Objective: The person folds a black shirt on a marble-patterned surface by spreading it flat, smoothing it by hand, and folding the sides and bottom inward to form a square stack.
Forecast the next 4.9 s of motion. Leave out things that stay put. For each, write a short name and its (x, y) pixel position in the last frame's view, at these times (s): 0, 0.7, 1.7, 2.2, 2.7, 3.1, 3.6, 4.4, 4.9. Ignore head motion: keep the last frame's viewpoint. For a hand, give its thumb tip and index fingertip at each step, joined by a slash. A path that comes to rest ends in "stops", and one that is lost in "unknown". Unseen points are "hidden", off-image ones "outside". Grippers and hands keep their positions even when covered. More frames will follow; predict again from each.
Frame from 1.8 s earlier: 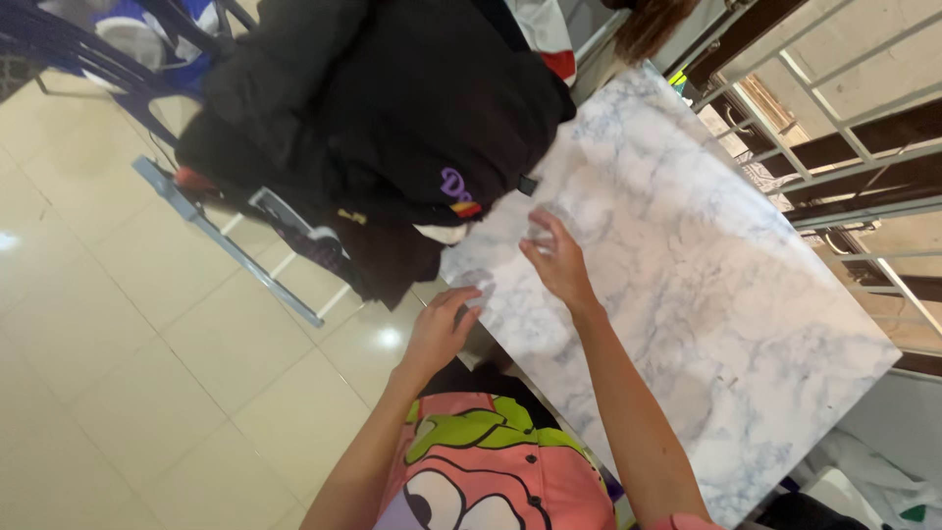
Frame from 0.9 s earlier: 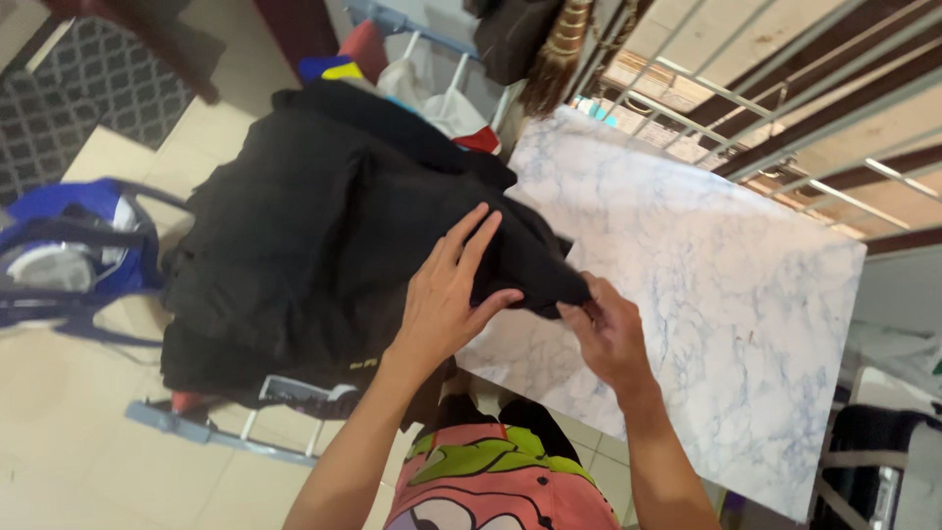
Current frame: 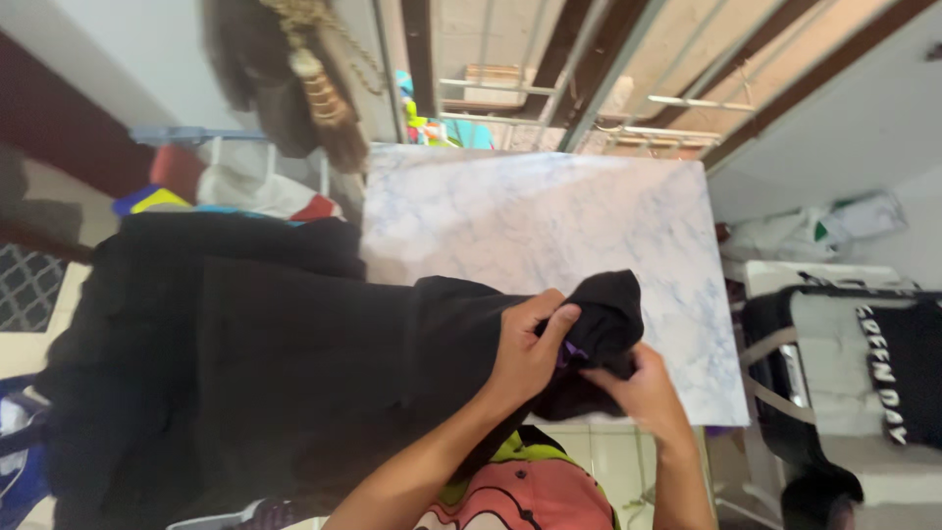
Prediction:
black Deep Purple T-shirt: (368, 375) (597, 331) (666, 307) (670, 300) (816, 201) (619, 277) (588, 276) (554, 272) (566, 278)
left hand: (574, 306)/(561, 322) (571, 299)/(556, 280) (547, 258)/(539, 229) (568, 217)/(546, 209) unknown
right hand: (588, 374)/(595, 349) (757, 316)/(773, 306) (937, 343)/outside (909, 314)/(936, 316) (899, 375)/(933, 376) (668, 442)/(685, 430) (621, 436)/(645, 431) (639, 355)/(642, 327) (666, 347)/(667, 332)

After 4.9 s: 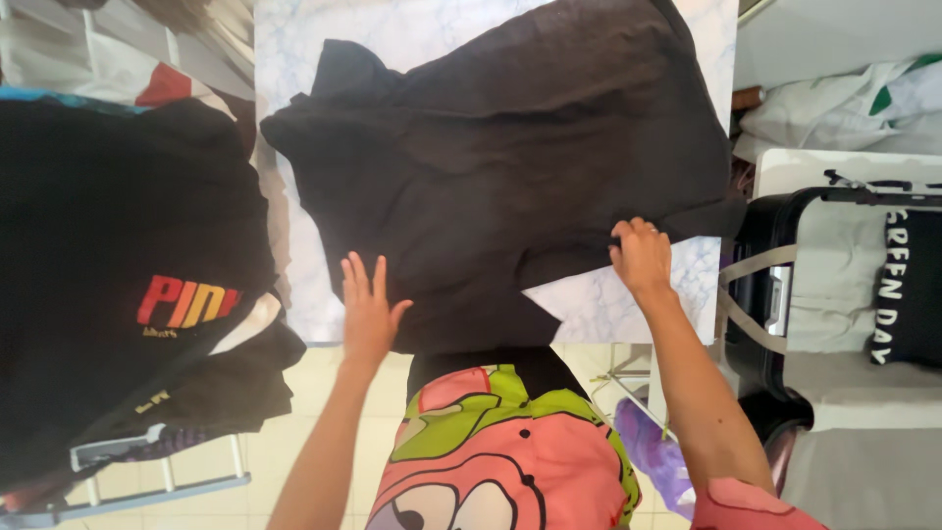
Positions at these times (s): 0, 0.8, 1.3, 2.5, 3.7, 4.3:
black Deep Purple T-shirt: (500, 169) (481, 194) (480, 193) (498, 168) (498, 144) (494, 164)
left hand: (411, 302)/(377, 259) (436, 305)/(383, 262) (443, 321)/(379, 272) (436, 211)/(388, 178) (435, 72)/(391, 23) (383, 246)/(343, 215)
right hand: (613, 249)/(616, 233) (648, 266)/(661, 248) (670, 282)/(696, 276) (474, 149)/(466, 99) (605, 112)/(626, 64) (641, 212)/(660, 176)

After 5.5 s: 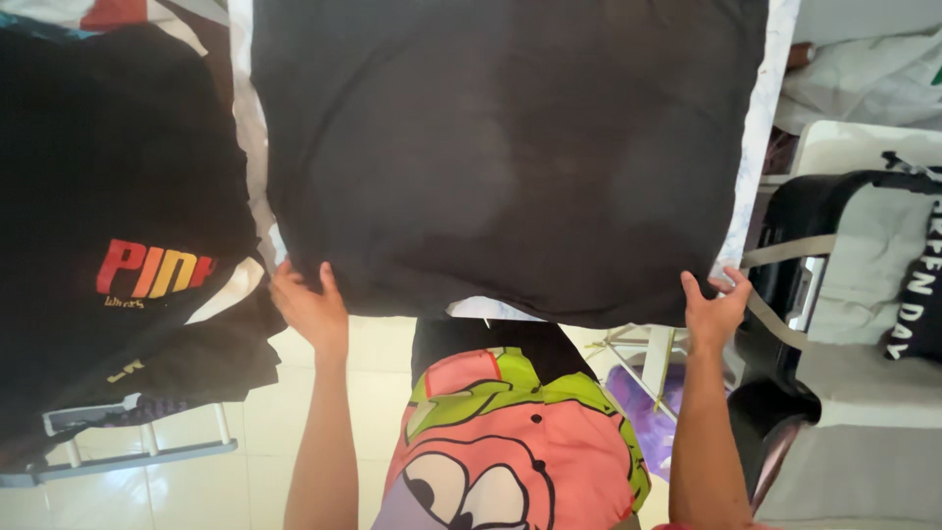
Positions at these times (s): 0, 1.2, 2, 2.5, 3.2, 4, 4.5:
black Deep Purple T-shirt: (500, 147) (492, 154) (490, 117) (424, 106) (411, 81) (456, 80) (487, 109)
left hand: (328, 266)/(289, 265) (388, 243)/(342, 209) (364, 236)/(317, 199) (358, 217)/(312, 178) (364, 225)/(327, 184) (373, 236)/(308, 188) (337, 185)/(291, 146)
right hand: (687, 278)/(728, 269) (539, 264)/(551, 224) (403, 176)/(379, 128) (301, 133)/(268, 79) (259, 89)/(217, 38) (306, 111)/(273, 52) (462, 215)/(467, 170)

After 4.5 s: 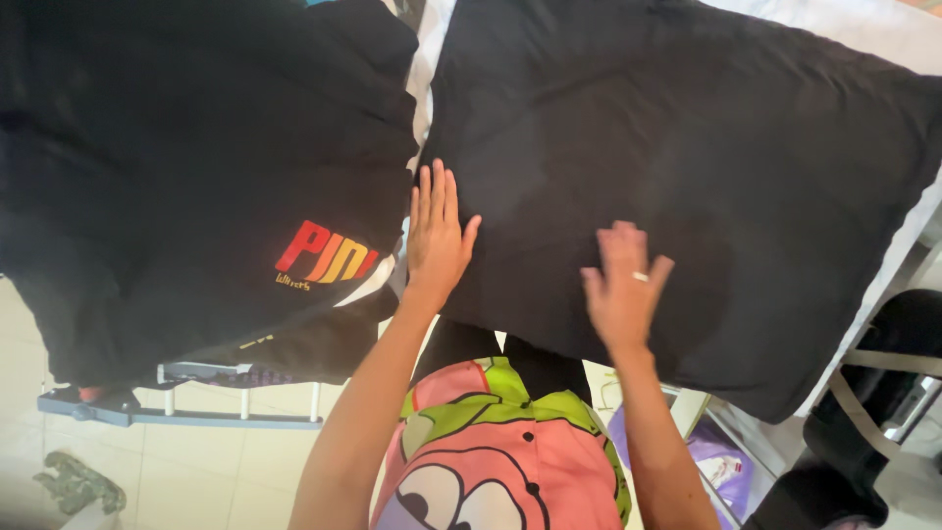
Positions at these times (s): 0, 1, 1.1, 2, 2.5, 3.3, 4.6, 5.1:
black Deep Purple T-shirt: (662, 184) (669, 181) (673, 178) (706, 158) (700, 155) (688, 160) (649, 114) (661, 112)
left hand: (480, 218)/(447, 171) (570, 158)/(556, 94) (569, 144)/(553, 77) (579, 106)/(560, 32) (567, 40)/outside (588, 122)/(546, 68) (563, 139)/(530, 86) (564, 137)/(529, 84)
right hand: (591, 272)/(614, 233) (600, 183)/(627, 137) (598, 171)/(623, 123) (745, 133)/(773, 83) (810, 138)/(847, 95) (797, 131)/(837, 87) unknown

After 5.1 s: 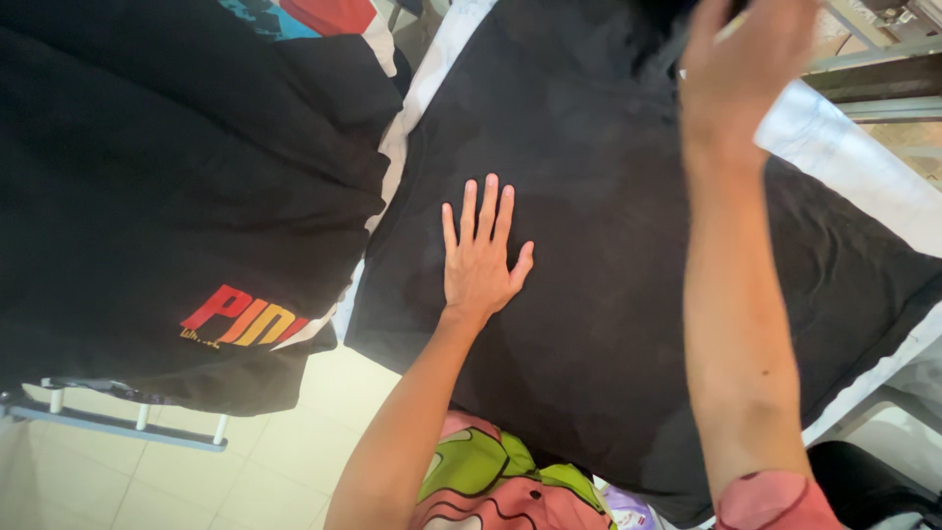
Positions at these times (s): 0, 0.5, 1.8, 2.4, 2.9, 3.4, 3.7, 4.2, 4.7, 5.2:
black Deep Purple T-shirt: (626, 258) (626, 261) (604, 294) (616, 291) (607, 292) (627, 296) (629, 301) (641, 310) (650, 284) (669, 287)
left hand: (529, 244)/(505, 186) (530, 245)/(494, 186) (540, 247)/(537, 187) (516, 169)/(471, 88) (545, 232)/(545, 167) (488, 186)/(475, 132) (564, 235)/(559, 172) (553, 213)/(535, 139) (617, 301)/(636, 250) (612, 265)/(622, 213)

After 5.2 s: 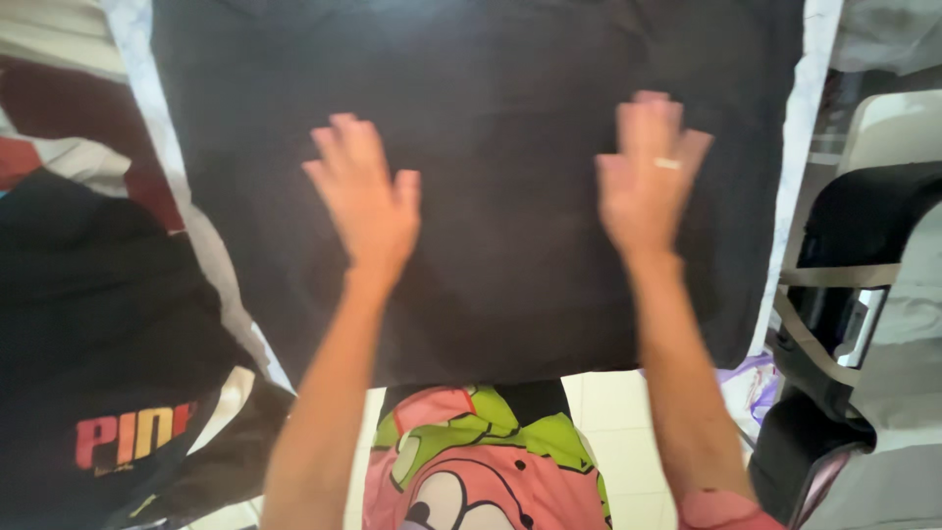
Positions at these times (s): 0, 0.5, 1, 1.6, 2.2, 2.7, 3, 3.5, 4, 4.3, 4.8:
black Deep Purple T-shirt: (478, 155) (490, 159) (497, 164) (494, 162) (511, 169) (507, 206) (510, 208) (466, 231) (439, 231) (426, 235) (409, 221)
left hand: (413, 175)/(362, 125) (454, 117)/(403, 53) (541, 193)/(513, 139) (477, 204)/(439, 154) (483, 176)/(441, 125) (387, 345)/(343, 320) (401, 381)/(362, 365) (318, 400)/(292, 414) (315, 423)/(307, 411) (269, 423)/(287, 430) (192, 334)/(216, 318)
right hand: (609, 159)/(635, 110) (712, 85)/(753, 26) (565, 171)/(580, 115) (649, 202)/(673, 151) (628, 173)/(654, 122) (681, 316)/(696, 283) (624, 378)/(633, 364) (656, 375)/(652, 364) (653, 363)/(652, 355) (647, 373)/(648, 370) (693, 286)/(708, 277)

